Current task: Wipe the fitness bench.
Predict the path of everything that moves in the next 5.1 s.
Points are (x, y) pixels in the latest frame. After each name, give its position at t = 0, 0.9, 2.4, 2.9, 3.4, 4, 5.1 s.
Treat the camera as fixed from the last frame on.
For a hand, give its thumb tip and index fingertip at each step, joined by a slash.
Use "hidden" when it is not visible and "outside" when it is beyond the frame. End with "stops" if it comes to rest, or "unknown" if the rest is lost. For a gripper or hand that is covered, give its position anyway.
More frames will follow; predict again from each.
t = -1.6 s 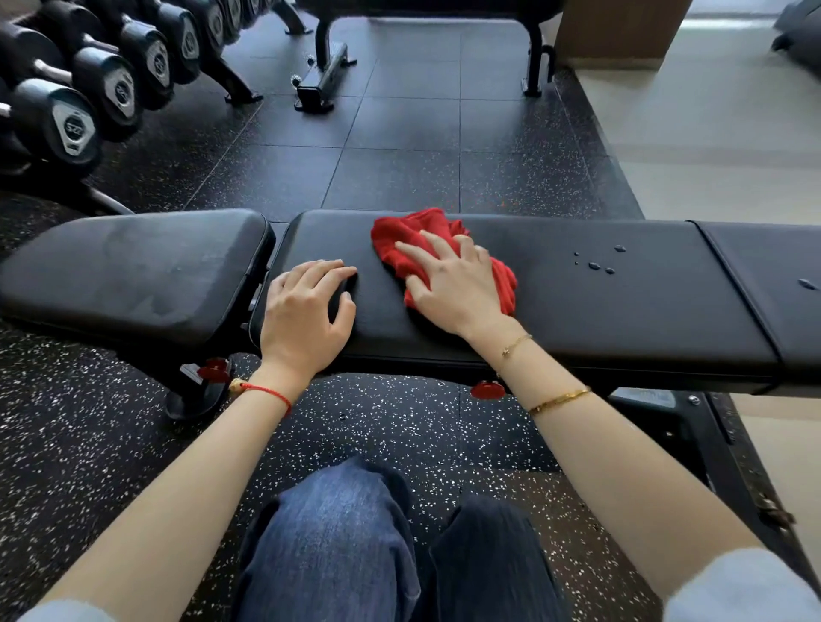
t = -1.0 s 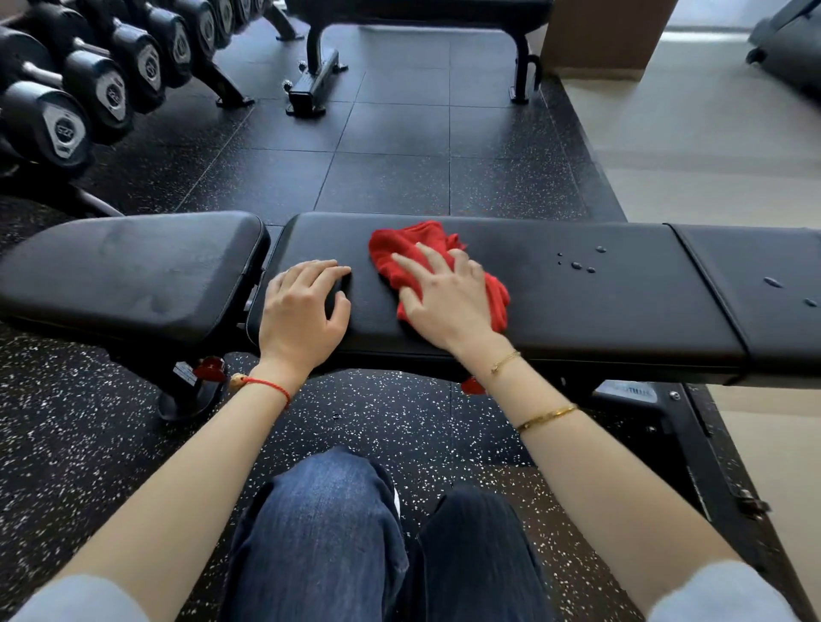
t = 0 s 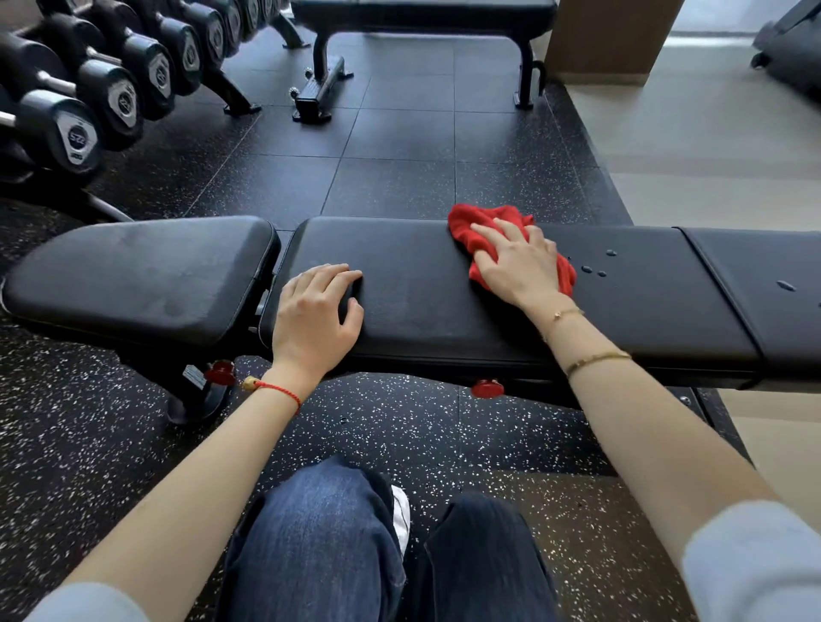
red cleaning cloth: (511, 251) (436, 276) (481, 285) (476, 292) (503, 274) (550, 263) (608, 261)
left hand: (350, 301)/(352, 278) (351, 300)/(354, 279) (349, 297)/(355, 277) (351, 299)/(355, 279) (394, 294)/(392, 277) (455, 302)/(447, 287) (452, 303)/(447, 284)
right hand: (479, 252)/(475, 227) (409, 295)/(395, 263) (457, 303)/(443, 270) (448, 311)/(431, 279) (471, 286)/(461, 255) (517, 272)/(511, 243) (576, 261)/(572, 235)

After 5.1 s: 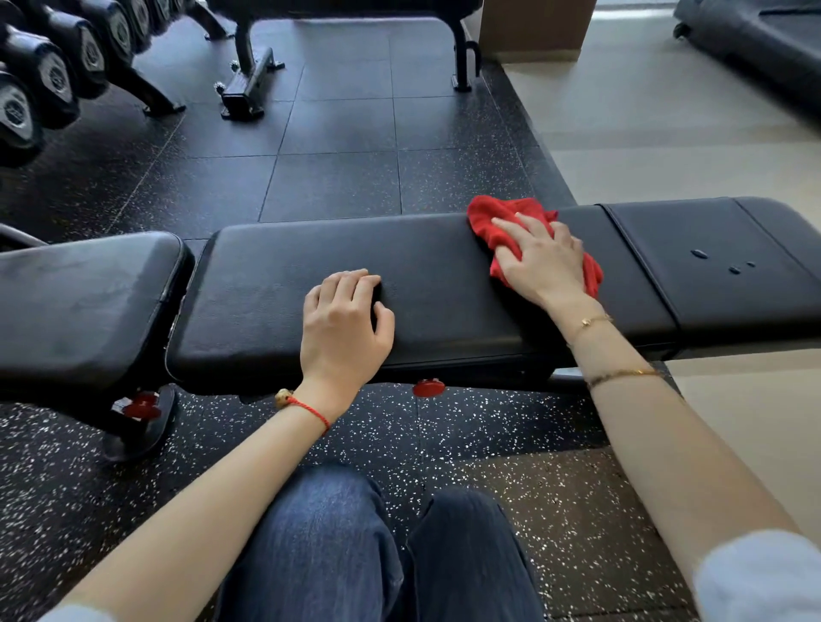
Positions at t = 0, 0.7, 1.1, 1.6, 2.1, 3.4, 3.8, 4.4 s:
red cleaning cloth: (532, 245) (540, 240) (471, 293) (462, 261) (474, 236) (566, 256) (546, 311) (584, 290)
left hand: (375, 305)/(370, 286) (373, 306)/(369, 285) (373, 307)/(370, 284) (373, 308)/(369, 286) (373, 306)/(370, 285) (375, 306)/(371, 289) (397, 302)/(397, 285) (481, 292)/(480, 281)
right hand: (501, 248)/(496, 221) (507, 243)/(506, 218) (443, 316)/(427, 281) (433, 279)/(421, 247) (440, 242)/(435, 215) (530, 259)/(529, 233) (516, 324)/(507, 286) (554, 298)/(546, 265)

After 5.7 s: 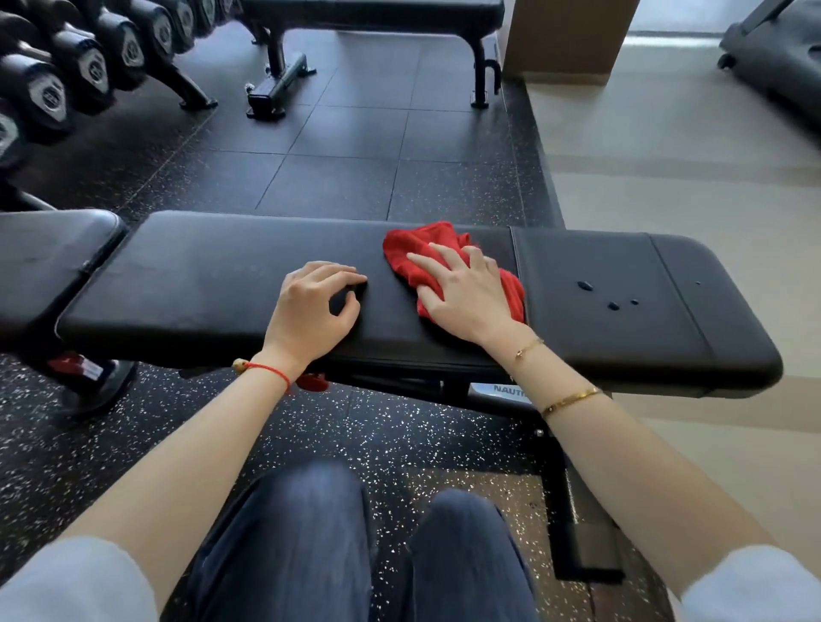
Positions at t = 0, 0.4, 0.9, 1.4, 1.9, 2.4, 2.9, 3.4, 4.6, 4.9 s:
red cleaning cloth: (453, 271) (481, 257) (484, 289) (431, 301) (443, 280) (490, 240) (491, 301) (424, 281) (497, 302) (556, 314)
left hand: (350, 294)/(360, 285) (351, 297)/(361, 285) (344, 300)/(343, 284) (342, 303)/(343, 286) (342, 302)/(343, 286) (343, 300)/(344, 285) (343, 302)/(344, 285) (341, 301)/(344, 285) (342, 306)/(342, 287) (372, 303)/(368, 283)
right hand: (421, 287)/(413, 254) (451, 261)/(447, 233) (455, 302)/(445, 267) (404, 322)/(389, 289) (412, 298)/(402, 265) (462, 242)/(461, 219) (464, 317)/(451, 280) (400, 300)/(384, 266) (468, 318)/(455, 283) (529, 318)/(520, 284)

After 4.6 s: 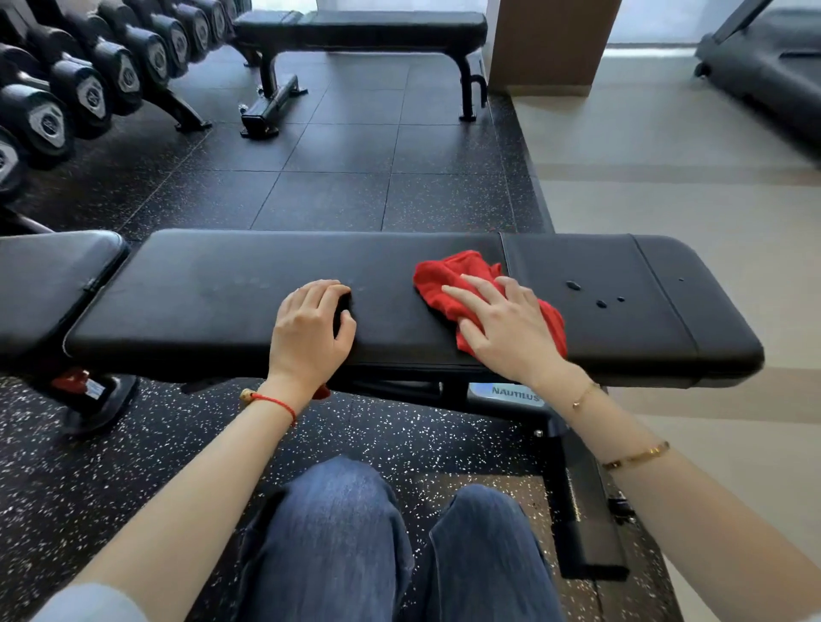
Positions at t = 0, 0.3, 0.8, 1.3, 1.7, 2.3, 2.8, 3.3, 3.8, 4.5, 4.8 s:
red cleaning cloth: (490, 304) (547, 313) (613, 315) (574, 313) (565, 267) (561, 253) (639, 279) (662, 330) (594, 323) (624, 297) (646, 272)
left hand: (341, 313)/(341, 295) (370, 309)/(366, 290) (471, 312)/(462, 292) (466, 314)/(462, 291) (467, 312)/(461, 292) (465, 311)/(460, 292) (464, 311)/(462, 292) (461, 314)/(461, 292) (461, 315)/(464, 293) stops
right hand: (463, 320)/(449, 287) (521, 317)/(511, 286) (587, 319)/(575, 288) (549, 326)/(532, 293) (536, 274)/(527, 248) (532, 255)/(525, 234) (610, 279)/(603, 253) (634, 330)/(627, 299) (568, 335)/(559, 301) (597, 310)/(583, 281) (620, 273)/(609, 249)

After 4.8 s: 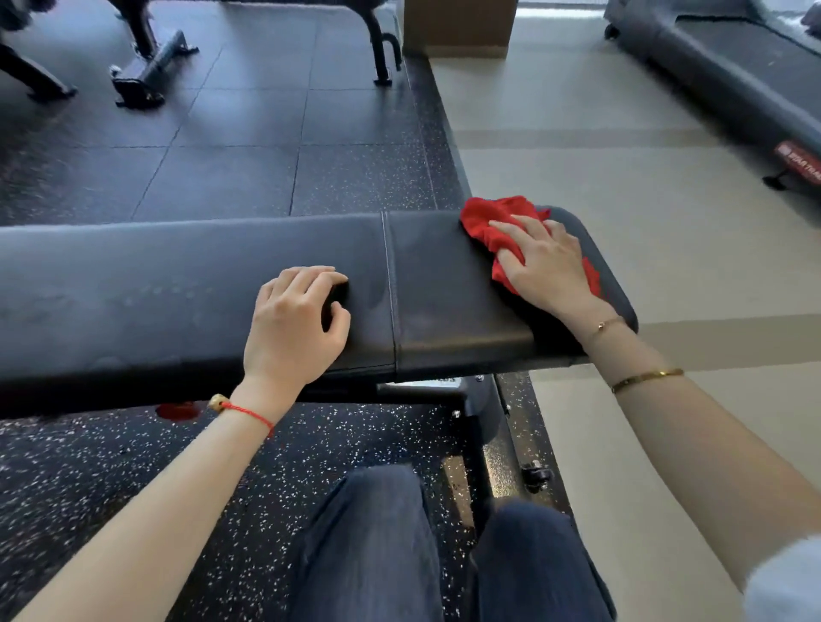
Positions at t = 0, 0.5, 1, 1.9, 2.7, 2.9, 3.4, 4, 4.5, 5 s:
red cleaning cloth: (529, 246) (490, 263) (427, 266) (592, 282) (542, 222) (505, 244) (481, 225) (503, 233) (484, 305) (464, 308)
left hand: (331, 306)/(339, 285) (327, 306)/(341, 285) (329, 304)/(339, 284) (389, 302)/(377, 278) (389, 302)/(378, 278) (391, 299)/(379, 278) (389, 299)/(378, 276) (351, 302)/(347, 280) stops
right hand: (503, 249)/(492, 223) (466, 274)/(449, 244) (402, 286)/(381, 257) (566, 280)/(560, 251) (512, 223)/(501, 205) (476, 260)/(458, 231) (452, 230)/(440, 206) (474, 237)/(462, 212) (460, 330)/(437, 293) (435, 331)/(419, 293)

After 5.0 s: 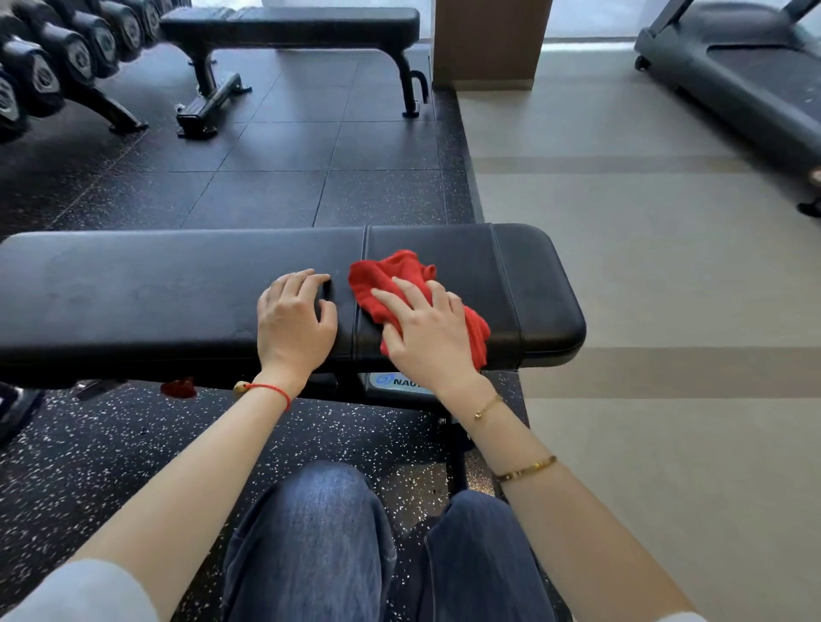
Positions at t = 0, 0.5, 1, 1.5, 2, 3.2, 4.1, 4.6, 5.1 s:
red cleaning cloth: (418, 308) (522, 258) (521, 255) (394, 277) (390, 283) (528, 252) (396, 271) (480, 246) (481, 310)
right hand: (388, 327)/(379, 293) (492, 259)/(491, 238) (492, 256)/(487, 232) (367, 297)/(349, 272) (361, 302)/(348, 276) (498, 252)/(496, 234) (368, 288)/(354, 265) (448, 249)/(445, 233) (454, 324)/(439, 292)

